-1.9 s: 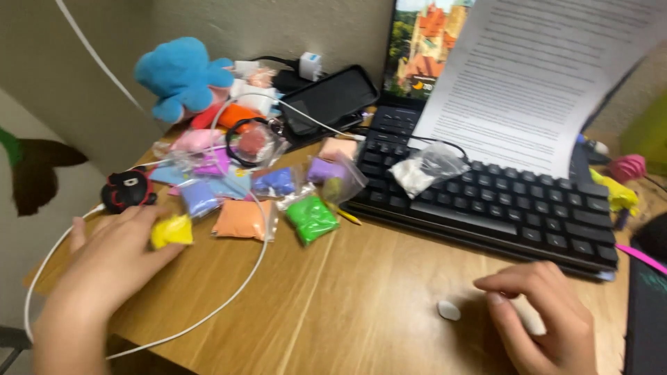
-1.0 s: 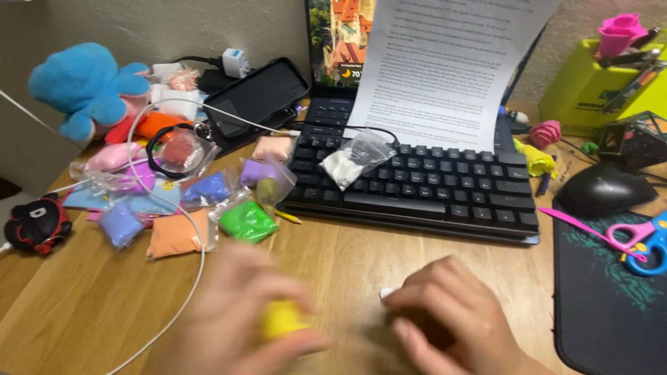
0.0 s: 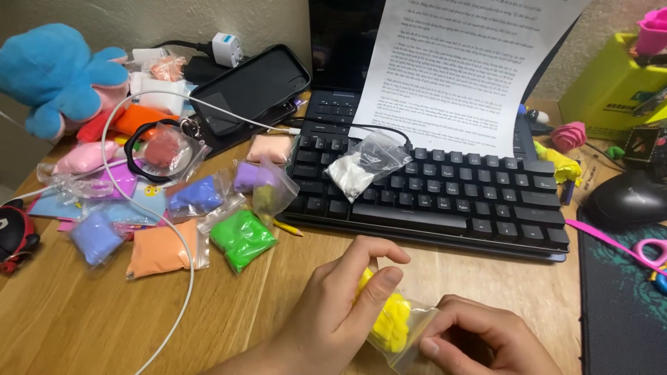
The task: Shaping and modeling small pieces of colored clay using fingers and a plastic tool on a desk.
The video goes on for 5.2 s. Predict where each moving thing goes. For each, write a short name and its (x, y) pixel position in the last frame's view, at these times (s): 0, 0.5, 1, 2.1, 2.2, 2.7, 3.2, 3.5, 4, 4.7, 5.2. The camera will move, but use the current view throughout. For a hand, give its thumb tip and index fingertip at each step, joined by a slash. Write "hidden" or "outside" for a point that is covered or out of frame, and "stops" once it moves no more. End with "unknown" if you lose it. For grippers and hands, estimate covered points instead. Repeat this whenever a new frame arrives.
clear bag of yellow clay: (391, 319) (420, 308) (428, 294) (416, 334) (416, 332) (416, 331) (417, 337) (421, 345) (434, 275) (421, 287) (405, 311)
left hand: (392, 273)/(403, 262) (447, 362)/(411, 321) (403, 325)/(402, 338) (449, 361)/(430, 290) (446, 355)/(430, 291) (426, 329)/(430, 290) (445, 347)/(433, 294) (443, 347)/(434, 307) (416, 308)/(407, 242) (412, 316)/(398, 227) (412, 318)/(404, 276)
right hand: (424, 341)/(426, 349) (440, 337)/(441, 344) (432, 339)/(444, 349) (454, 334)/(477, 321) (454, 332)/(459, 332) (422, 340)/(427, 322) (418, 349)/(422, 322) (417, 351)/(415, 333) (474, 303)/(463, 282) (468, 309)/(454, 284) (440, 340)/(425, 303)

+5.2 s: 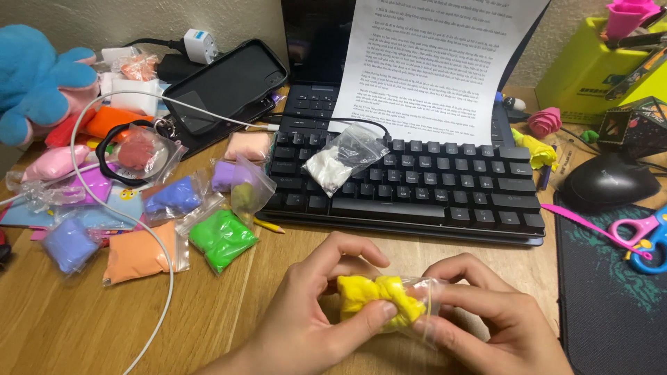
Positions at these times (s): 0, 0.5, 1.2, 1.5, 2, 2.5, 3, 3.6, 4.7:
clear bag of yellow clay: (386, 301) (385, 319) (383, 315) (398, 314) (392, 296) (356, 266) (359, 252) (383, 222) (382, 221)
small piece of yellow clay: hidden hidden hidden hidden hidden (495, 235) (491, 285) (450, 263) (448, 268)
left hand: (391, 307)/(383, 267) (397, 317)/(394, 287) (403, 312)/(392, 294) (357, 278)/(402, 265) (406, 318)/(403, 268) (351, 254)/(333, 240) (306, 220)/(346, 226) (302, 247)/(353, 198) (295, 251)/(352, 201)
right hand: (421, 327)/(406, 292) (420, 328)/(413, 314) (421, 320)/(421, 298) (441, 305)/(437, 291) (436, 291)/(433, 281) (503, 238)/(489, 266) (492, 245)/(494, 302) (444, 277)/(447, 264) (438, 276)/(418, 267)

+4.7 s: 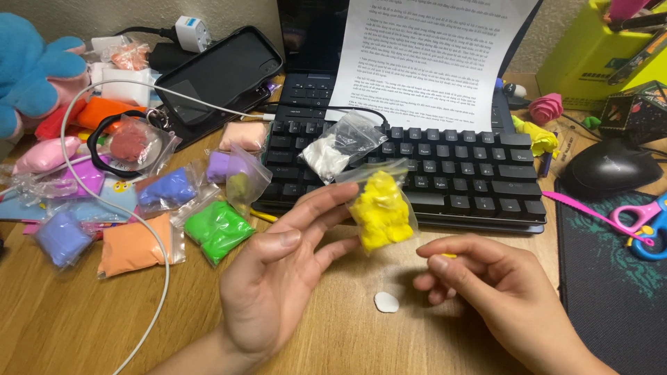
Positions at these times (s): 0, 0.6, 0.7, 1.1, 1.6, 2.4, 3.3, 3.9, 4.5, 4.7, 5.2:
clear bag of yellow clay: (381, 208) (353, 169) (354, 169) (353, 190) (318, 268) stops
small piece of yellow clay: (448, 256) (445, 254) (444, 254) (442, 253) (410, 307) (403, 304) (430, 251) (399, 284) hidden hidden hidden
left hand: (292, 238)/(350, 187) (334, 278)/(325, 168) (353, 284)/(327, 169) (375, 276)/(321, 172) (411, 303)/(408, 294) (403, 298)/(398, 294) (292, 246)/(277, 247) (341, 346)/(351, 317) outside outside/(351, 362) (256, 305)/(244, 312)
right hand: (438, 264)/(418, 256) (443, 255)/(421, 241) (447, 249)/(420, 231) (442, 259)/(415, 253) (416, 310)/(394, 307) (412, 305)/(401, 310) (427, 253)/(410, 250) (406, 291)/(395, 287) (393, 356)/(391, 362) (388, 343)/(390, 352) (410, 287)/(425, 317)

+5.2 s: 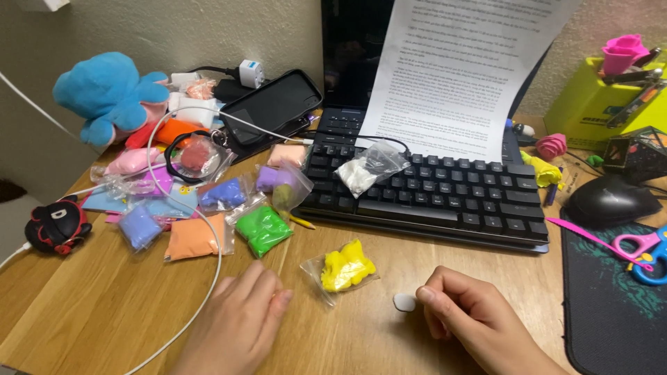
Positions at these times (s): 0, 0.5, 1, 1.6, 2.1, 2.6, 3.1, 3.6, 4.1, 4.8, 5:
clear bag of yellow clay: (345, 269) (345, 269) (347, 280) (360, 280) (362, 277) (370, 272) (349, 269) (329, 249) (311, 241) stops
tiny scrap of yellow clay: hidden (303, 291) (321, 281) (348, 273) hidden hidden hidden hidden hidden hidden hidden
left hand: (287, 297)/(275, 305) (303, 297)/(309, 282) (316, 286)/(331, 277) (344, 274)/(352, 271) (344, 271)/(354, 260) (370, 301)/(372, 259) (322, 275)/(320, 265) (310, 267)/(310, 245) (410, 267)/(408, 257) (381, 294)/(384, 283) (391, 296)/(390, 282)
right hand: (421, 291)/(434, 319) (384, 306)/(386, 303) (381, 314)/(386, 317) (384, 318)/(388, 318) (381, 322)/(389, 318) (383, 318)/(391, 315) (411, 289)/(399, 276) (435, 270)/(417, 270) (434, 267)/(420, 274) (440, 275)/(430, 285) (430, 282)/(426, 281)

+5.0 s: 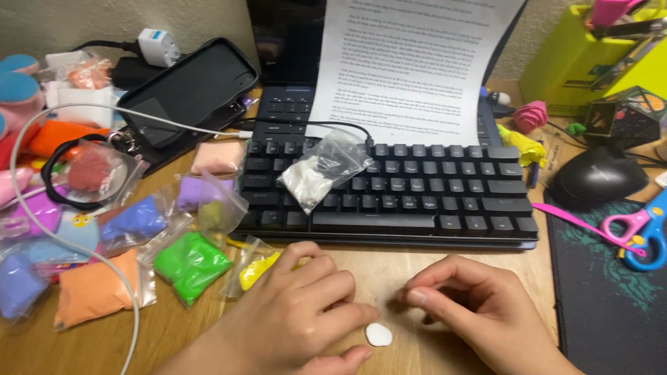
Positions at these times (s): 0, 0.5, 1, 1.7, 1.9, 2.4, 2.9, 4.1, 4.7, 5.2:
pink plastic clay knife: (580, 223) (580, 223) (566, 213) (420, 298) (420, 307) (404, 325) (424, 303) (392, 317) (399, 307) (400, 313)
left hand: (370, 336)/(368, 314) (390, 336)/(383, 322) (394, 341)/(390, 327) (371, 337)/(379, 298) (371, 337)/(370, 314) (384, 310)/(362, 283) (378, 312)/(359, 300) (369, 300)/(361, 309) (370, 304)/(362, 304) (370, 343)/(345, 315)
right hand: (414, 298)/(409, 295) (571, 251)/(540, 258) (595, 227)/(598, 223) (438, 315)/(449, 320) (436, 321)/(447, 324) (431, 338)/(458, 345) (442, 311)/(450, 334) (403, 315)/(453, 333) (411, 295)/(440, 326) (424, 313)/(440, 345)

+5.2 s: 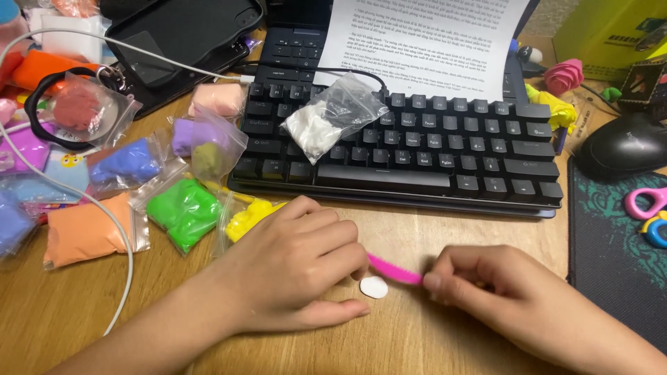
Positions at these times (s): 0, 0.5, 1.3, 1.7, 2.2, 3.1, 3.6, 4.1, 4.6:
pink plastic clay knife: (404, 276) (390, 294) hidden hidden hidden outside stops
left hand: (371, 304)/(347, 274) (362, 297)/(351, 274) (365, 301)/(367, 283) (367, 303)/(382, 282) (373, 303)/(371, 295) (391, 295)/(408, 281) (391, 278)/(406, 270) (405, 285)/(415, 288) (383, 249)/(399, 254)
right hand: (427, 279)/(441, 311) (404, 293)/(443, 324) (633, 163)/(570, 150) (485, 249)/(463, 206) (454, 257)/(432, 229) (405, 306)/(406, 258) (420, 294)/(416, 270) (413, 294)/(414, 278) (458, 258)/(458, 287)

